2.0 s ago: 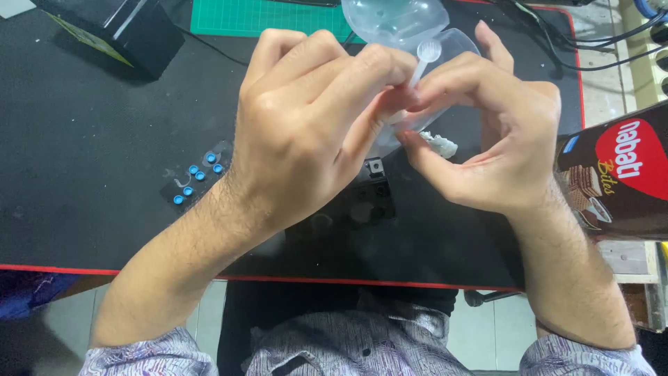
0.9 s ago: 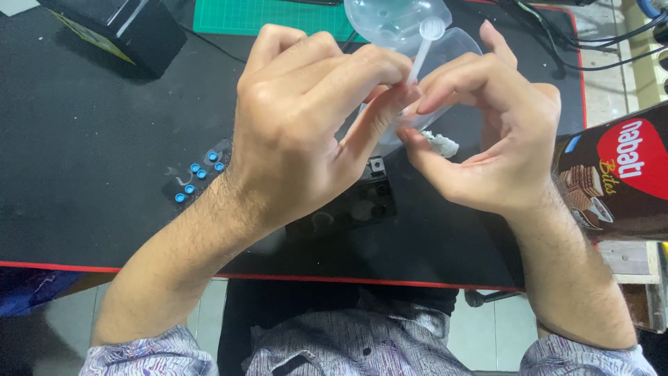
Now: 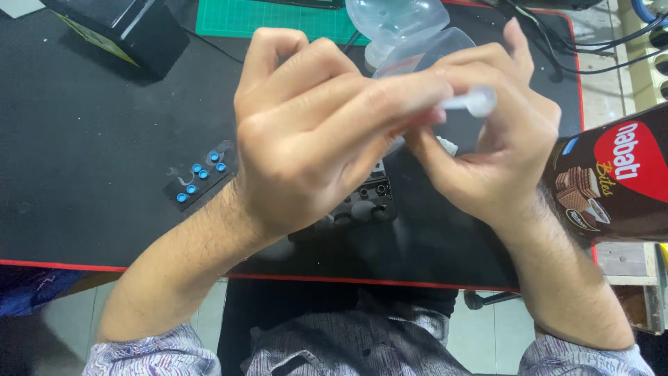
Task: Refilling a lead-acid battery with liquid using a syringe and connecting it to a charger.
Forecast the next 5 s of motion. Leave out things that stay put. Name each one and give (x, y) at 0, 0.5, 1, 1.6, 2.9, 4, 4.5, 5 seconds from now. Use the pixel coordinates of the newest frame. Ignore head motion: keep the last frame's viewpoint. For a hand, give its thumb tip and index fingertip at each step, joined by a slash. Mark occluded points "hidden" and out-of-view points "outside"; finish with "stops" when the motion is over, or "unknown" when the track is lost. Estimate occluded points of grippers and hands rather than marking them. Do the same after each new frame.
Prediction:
clear plastic syringe: (440, 107) (555, 47) (557, 112) (488, 172) (477, 160) (452, 146) (454, 145) (467, 141)
left hand: (430, 86)/(446, 81) (353, 58)/(346, 35) (307, 54)/(309, 79) (326, 75)/(337, 137) (329, 90)/(332, 139) stops
right hand: (414, 102)/(427, 96) (533, 38)/(563, 33) (612, 152)/(611, 120) (518, 171)/(524, 185) (530, 145)/(516, 175) (502, 136)/(471, 161) (510, 133)/(476, 163) (524, 120)/(491, 164)

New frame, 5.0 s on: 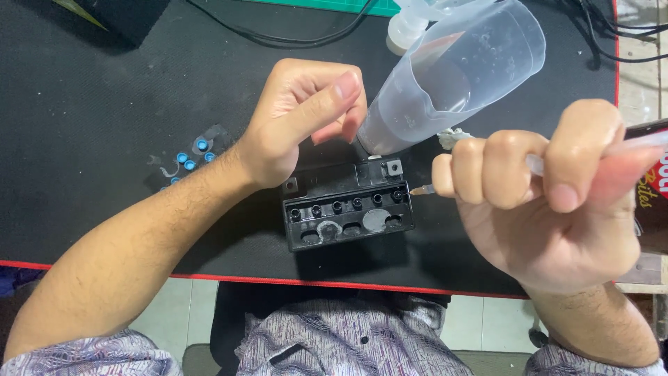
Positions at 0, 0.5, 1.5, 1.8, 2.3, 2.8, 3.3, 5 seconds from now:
clear plastic syringe: (534, 165) (537, 170) (554, 200) (527, 208) (519, 207) (520, 207) (516, 205) (616, 142)
right hand: (640, 153)/(561, 194) (652, 169)/(564, 206) (650, 222)/(594, 225) (643, 235)/(558, 222) (641, 225)/(545, 231) (620, 190)/(558, 207) (573, 201)/(557, 187) (622, 176)/(637, 193)

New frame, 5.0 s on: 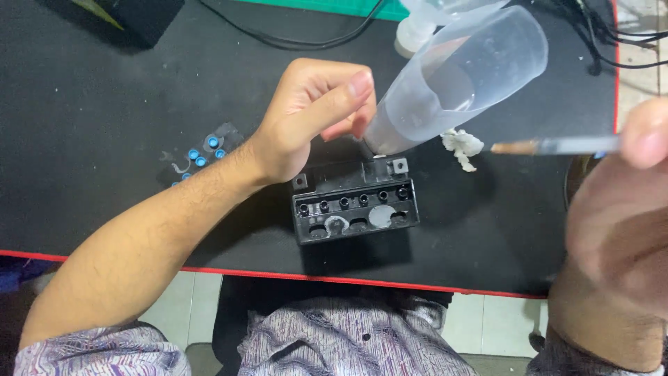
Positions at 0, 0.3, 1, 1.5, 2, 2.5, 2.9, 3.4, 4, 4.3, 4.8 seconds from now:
clear plastic syringe: (611, 144) (593, 152) (541, 178) (512, 178) (512, 181) (513, 186) (515, 186) (515, 185) (518, 180) (518, 178) (513, 188)
left hand: (366, 80)/(354, 136) (337, 67)/(333, 111) (370, 93)/(347, 131) (364, 95)/(347, 131) (365, 95)/(347, 134) (364, 94)/(346, 133) (363, 95)/(348, 133) (365, 95)/(347, 134) (364, 96)/(349, 134) (365, 95)/(350, 133) (346, 52)/(349, 107)

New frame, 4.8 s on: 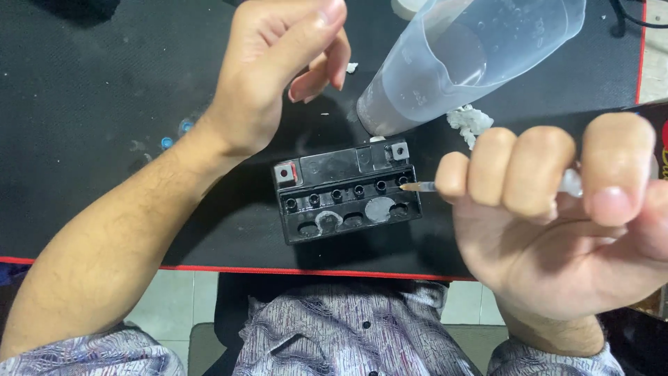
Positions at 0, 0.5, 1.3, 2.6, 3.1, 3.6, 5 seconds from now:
clear plastic syringe: (543, 184) (520, 188) outside (500, 64) (502, 68) (515, 61) (506, 51)
left hand: (333, 14)/(340, 84) (337, 19)/(346, 90) outside/(344, 21) (557, 62)/(500, 44) (549, 77)/(477, 64) (567, 30)/(504, 49) (486, 18)/(501, 34)
right hand: (653, 192)/(596, 224) (584, 203)/(578, 219) outside (455, 88)/(506, 52) (467, 79)/(547, 36) (458, 72)/(544, 83) (460, 73)/(500, 79)

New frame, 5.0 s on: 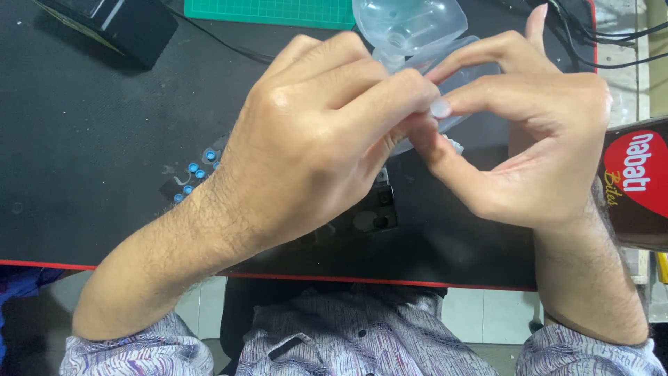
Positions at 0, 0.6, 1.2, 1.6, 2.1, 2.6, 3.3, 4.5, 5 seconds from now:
clear plastic syringe: (434, 111) (434, 104) (443, 111) (440, 106) (428, 104) (426, 113) (424, 112) (442, 118) (571, 50)
left hand: (415, 93)/(419, 107) (418, 80)/(420, 104) (436, 94)/(435, 104) (411, 74)/(429, 100) (425, 84)/(406, 107) (437, 101)/(412, 112) (435, 97)/(419, 108) (450, 95)/(467, 90) (320, 46)/(325, 41)
right hand: (412, 120)/(438, 126) (406, 131)/(435, 131) (418, 120)/(447, 131) (426, 125)/(446, 135) (420, 118)/(435, 133) (419, 121)/(433, 137) (414, 120)/(438, 138) (412, 127)/(432, 122) (552, 39)/(566, 30)

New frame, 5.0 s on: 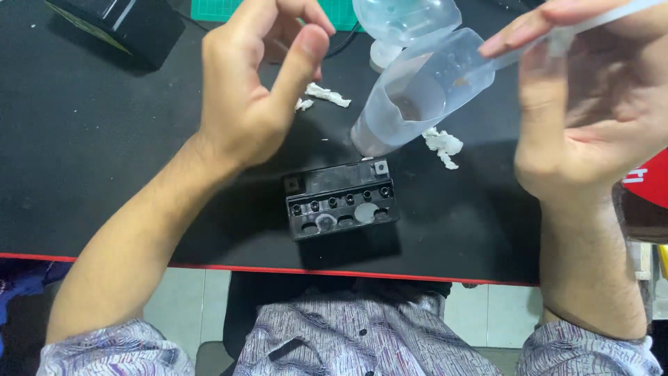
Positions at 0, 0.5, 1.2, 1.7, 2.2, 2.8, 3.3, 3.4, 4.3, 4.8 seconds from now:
clear plastic syringe: (558, 40) (568, 116) (475, 192) (488, 179) (483, 178) (475, 185) (464, 188) (463, 187) (477, 190) (452, 195)
small crumpled white tissue wad: (303, 104) (303, 104) (303, 104) (293, 92) (333, 93) (333, 90) (337, 92) stops
long twisted white tissue strip: (328, 95) (328, 95) (328, 95) (328, 95) (359, 89) (364, 83) stops
left hand: (321, 40)/(326, 37) (345, 129)/(369, 98) (343, 144)/(369, 89) (314, 103)/(322, 71) (360, 100)/(363, 76) (349, 86)/(347, 78) (350, 89)/(350, 84) stops
right hand: (540, 30)/(553, 21) (627, 234)/(621, 165) (507, 205)/(525, 202) (518, 187)/(538, 188) (512, 182)/(531, 183) (501, 184)/(516, 191) (486, 187)/(506, 193) (488, 184)/(507, 194) (498, 199)/(516, 195) (473, 191)/(493, 209)

